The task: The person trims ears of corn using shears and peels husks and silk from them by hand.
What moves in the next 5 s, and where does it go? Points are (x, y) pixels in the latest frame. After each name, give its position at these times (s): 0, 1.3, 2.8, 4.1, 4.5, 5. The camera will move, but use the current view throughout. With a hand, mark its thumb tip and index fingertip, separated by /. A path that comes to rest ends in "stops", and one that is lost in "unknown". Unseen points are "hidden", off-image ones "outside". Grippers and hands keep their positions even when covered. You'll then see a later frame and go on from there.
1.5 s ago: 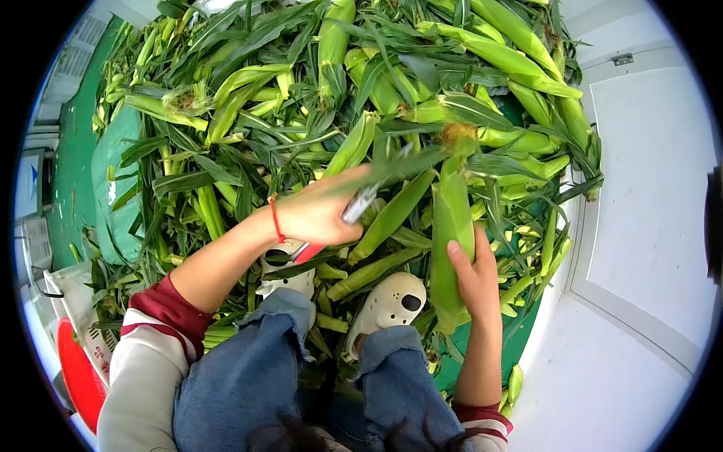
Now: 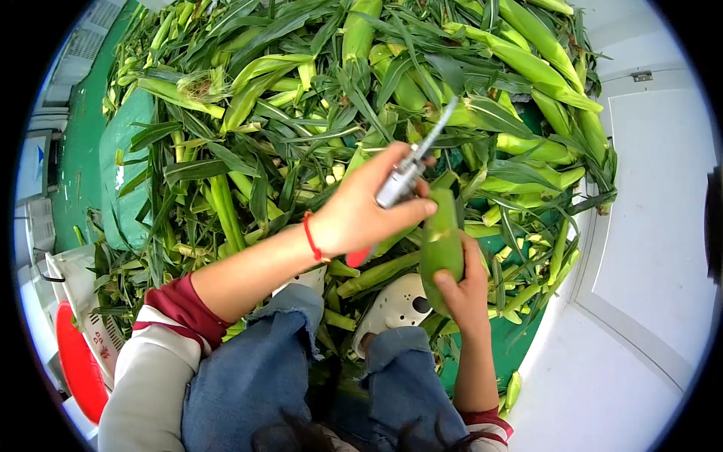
pruning shears with red and grey handles: (400, 184) (393, 191) (200, 90) (400, 235) (390, 248) (347, 234)
ear of corn in green husk: (442, 249) (450, 230) hidden hidden hidden hidden
large ear of corn in green husk: (359, 34) (359, 34) (359, 34) (449, 242) (478, 234) (541, 254)
left hand: (430, 209)/(430, 164) (400, 217)/(426, 164) (215, 111)/(230, 84) (411, 272)/(415, 224) (395, 280)/(407, 239) (366, 219)/(371, 203)
right hand: (434, 271)/(452, 233) (505, 221)/(477, 191) (478, 294)/(482, 281) (488, 248)/(483, 213) (492, 242)/(476, 216) (557, 261)/(549, 236)

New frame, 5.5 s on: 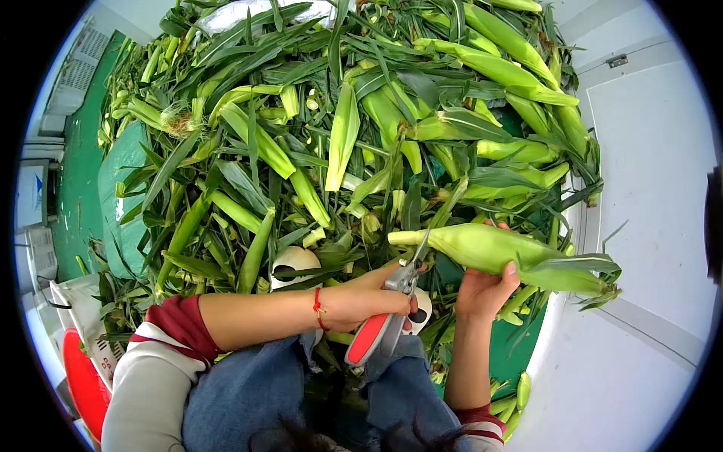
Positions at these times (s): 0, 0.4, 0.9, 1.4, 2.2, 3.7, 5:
pruning shears with red and grey handles: (394, 296) (390, 245) (398, 254) (354, 220) (388, 284) (366, 225) (365, 212)
large ear of corn in green husk: (499, 252) (485, 258) (465, 230) (409, 182) (491, 240) (416, 262) (417, 235)
left hand: (407, 307)/(421, 268) (415, 239)/(407, 220) (399, 275)/(413, 231) (372, 246)/(380, 201) (405, 286)/(409, 258) (392, 249)/(393, 204) (376, 214)/(388, 184)
right hand: (515, 262)/(509, 229) (499, 265)/(490, 226) (430, 261)/(442, 240) (436, 266)/(443, 256) (483, 233)/(490, 218) (411, 297)/(431, 255) (453, 206)/(427, 198)

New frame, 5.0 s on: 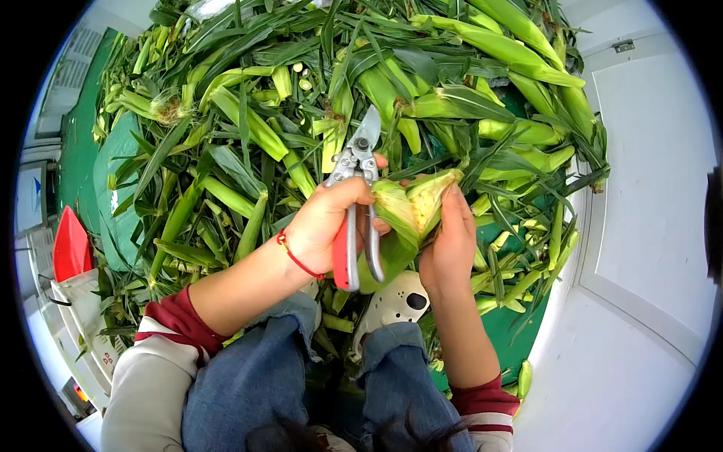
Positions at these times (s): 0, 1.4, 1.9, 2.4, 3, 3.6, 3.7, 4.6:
pruning shears with red and grey handles: (357, 192) (351, 205) (361, 198) (357, 206) (370, 247) (378, 190) (394, 206) (381, 254)
large ear of corn in green husk: (413, 217) (433, 222) (418, 225) (420, 229) (433, 236) (418, 248) (414, 249) (434, 238)
left hand: (368, 194)/(381, 162) (391, 227)/(374, 184) (390, 214)/(386, 178) (381, 209)/(386, 179) (361, 270)/(384, 223) (392, 219)/(397, 162) (407, 234)/(421, 181) (375, 270)/(398, 219)
right hand: (452, 186)/(425, 177) (455, 206)/(452, 186) (432, 219)/(422, 201) (389, 246)/(415, 210) (414, 237)/(437, 211) (402, 258)/(424, 220) (397, 267)/(420, 224) (429, 230)/(445, 211)

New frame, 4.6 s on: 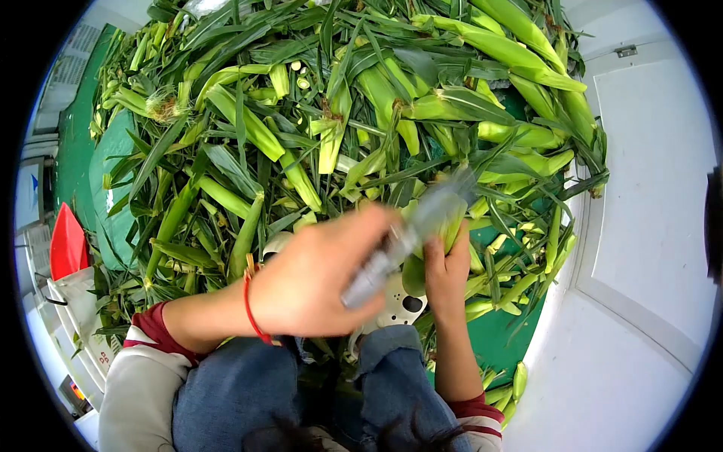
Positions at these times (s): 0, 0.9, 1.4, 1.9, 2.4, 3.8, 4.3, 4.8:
pruning shears with red and grey handles: (378, 262) (362, 258) (364, 259) (322, 170) (363, 237) (383, 237) (384, 221) (382, 218)
large ear of corn in green husk: (432, 243) (434, 247) (426, 236) (418, 249) (417, 241) (437, 247) (402, 267) (402, 266)
left hand: (372, 278)/(396, 227) (360, 282)/(374, 239) (362, 279)/(373, 243) (317, 178)/(315, 156) (409, 240)/(399, 213) (388, 262)/(393, 203) (384, 250)/(412, 213) (404, 260)/(407, 205)
right hand: (426, 235)/(443, 215) (463, 235)/(436, 221) (394, 255)/(425, 225) (399, 268)/(434, 239) (415, 247)/(429, 225) (403, 255)/(435, 227) (374, 284)/(407, 246) (434, 239)/(404, 235)

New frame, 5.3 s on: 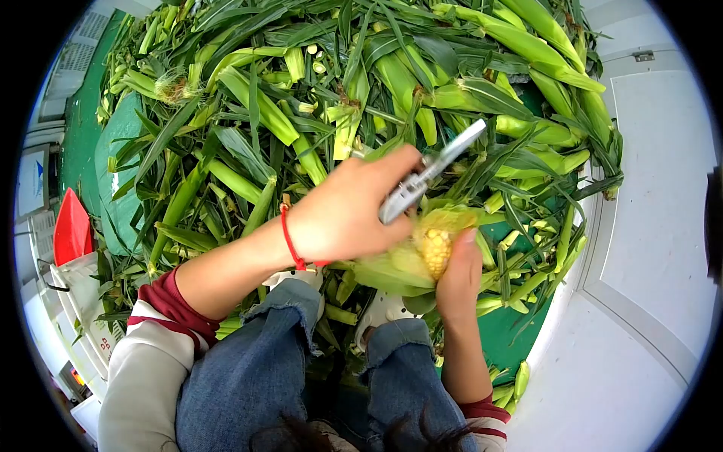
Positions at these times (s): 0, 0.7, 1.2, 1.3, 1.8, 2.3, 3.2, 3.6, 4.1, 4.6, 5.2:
pruning shears with red and grey handles: (402, 199) (381, 191) (373, 225) (374, 274) (373, 252) (375, 211) (375, 181) (375, 245) (374, 243) (356, 211) (239, 154)
large ear of corn in green husk: (427, 255) (418, 257) (434, 250) (434, 251) (431, 240) (432, 235) (392, 253) (435, 252) (435, 258) (451, 312) outside
left hand: (400, 216)/(414, 182) (413, 218)/(423, 178) (380, 255)/(401, 192) (360, 285)/(397, 238) (365, 276)/(393, 229) (359, 210)/(364, 196) (411, 198)/(408, 161) (358, 269)/(400, 206) (362, 258)/(387, 214) (352, 219)/(371, 203) (247, 160)/(282, 137)
right hand: (468, 228)/(433, 223) (447, 238)/(414, 223) (449, 243)/(431, 216) (456, 239)/(440, 212) (432, 248)/(435, 218) (423, 242)/(441, 218) (390, 251)/(395, 217) (434, 231)/(431, 219) (419, 239)/(421, 228) (444, 322)/(459, 301) (422, 449)/(428, 441)

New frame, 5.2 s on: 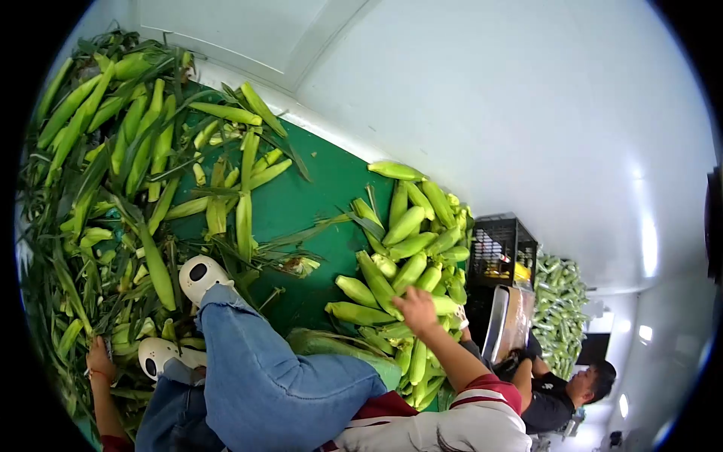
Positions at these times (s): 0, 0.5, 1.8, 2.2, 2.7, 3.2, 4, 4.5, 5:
pruning shears with red and grey handles: (79, 363) hidden (90, 317) (87, 325) (125, 299) (75, 311) (76, 292) (90, 300) (98, 331)
ear of corn in light green husk: (128, 133) (128, 133) (129, 135) (111, 168) (115, 230) (97, 270) (101, 272) (156, 260) hidden
right hand: (406, 308)/(396, 300) (325, 273)/(322, 267) (117, 129)/(129, 133) (98, 164)/(106, 159) (107, 239)/(113, 217) (118, 285)/(103, 249) (117, 307)/(110, 270) (172, 265)/(147, 239) (427, 240)/(428, 235)

